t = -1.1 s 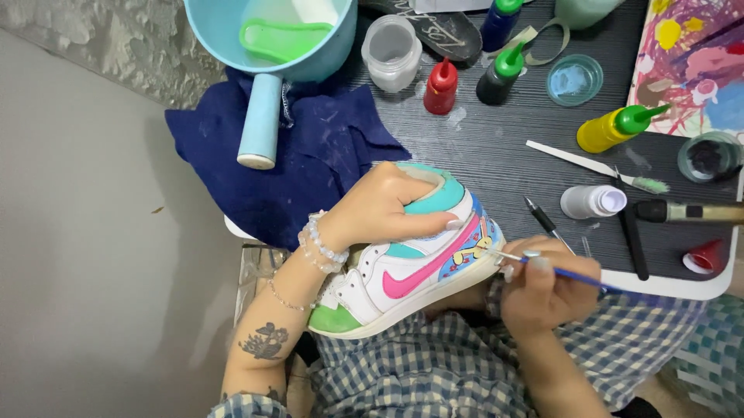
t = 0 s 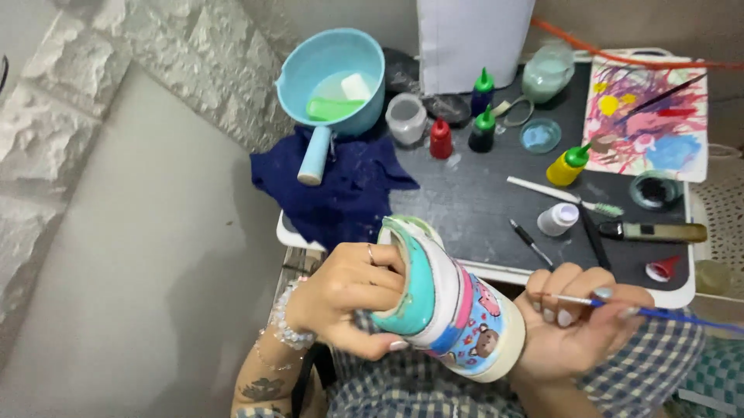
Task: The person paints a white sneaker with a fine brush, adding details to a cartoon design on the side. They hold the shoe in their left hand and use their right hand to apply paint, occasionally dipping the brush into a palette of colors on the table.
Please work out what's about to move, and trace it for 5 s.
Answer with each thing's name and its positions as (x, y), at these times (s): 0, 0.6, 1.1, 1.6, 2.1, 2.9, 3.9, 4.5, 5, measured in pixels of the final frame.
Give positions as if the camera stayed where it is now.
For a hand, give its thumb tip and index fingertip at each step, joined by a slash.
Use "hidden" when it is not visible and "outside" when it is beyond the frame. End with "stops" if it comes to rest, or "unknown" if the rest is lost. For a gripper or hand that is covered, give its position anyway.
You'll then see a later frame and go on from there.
painted white sneaker: (451, 304) (379, 365) (372, 389) (373, 390) (373, 390) (372, 390) (372, 390) (407, 310) (421, 259)
fine blue paintbrush: (645, 311) outside outside outside outside outside outside (653, 129) hidden
left hand: (405, 334)/(388, 319) (359, 408)/outside (359, 416)/outside (363, 417)/outside (364, 416)/outside (364, 416)/outside (362, 417)/outside (399, 336)/(360, 365) (399, 287)/(371, 295)
right hand: (617, 306)/(604, 299) outside outside outside outside outside outside (720, 163)/(688, 134) unknown

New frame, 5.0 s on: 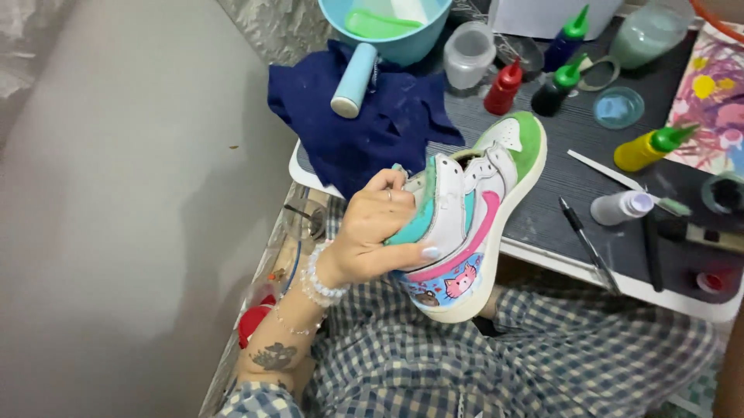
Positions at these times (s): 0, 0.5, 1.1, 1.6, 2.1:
painted white sneaker: (470, 221) (483, 201) (508, 212) (506, 207) (514, 205)
left hand: (439, 249)/(399, 252) (464, 262)/(427, 256) (516, 311)/(480, 296) (519, 303)/(491, 292) (542, 301)/(521, 295)

